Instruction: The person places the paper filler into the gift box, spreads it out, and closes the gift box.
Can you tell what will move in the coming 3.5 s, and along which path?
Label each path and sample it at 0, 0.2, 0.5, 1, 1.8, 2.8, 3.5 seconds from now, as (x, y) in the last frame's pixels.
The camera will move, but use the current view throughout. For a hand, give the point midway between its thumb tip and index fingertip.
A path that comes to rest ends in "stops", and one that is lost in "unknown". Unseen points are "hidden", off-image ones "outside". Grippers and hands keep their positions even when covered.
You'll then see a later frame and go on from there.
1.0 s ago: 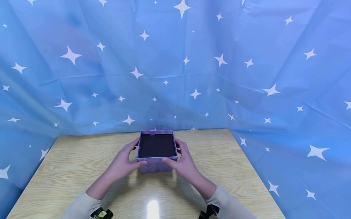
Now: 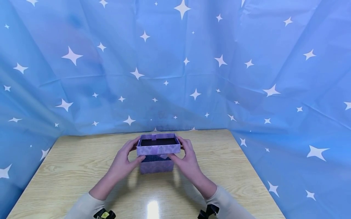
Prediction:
right hand: (175, 145) (176, 142) (177, 141) (178, 140) (173, 148) (171, 148) (170, 152)

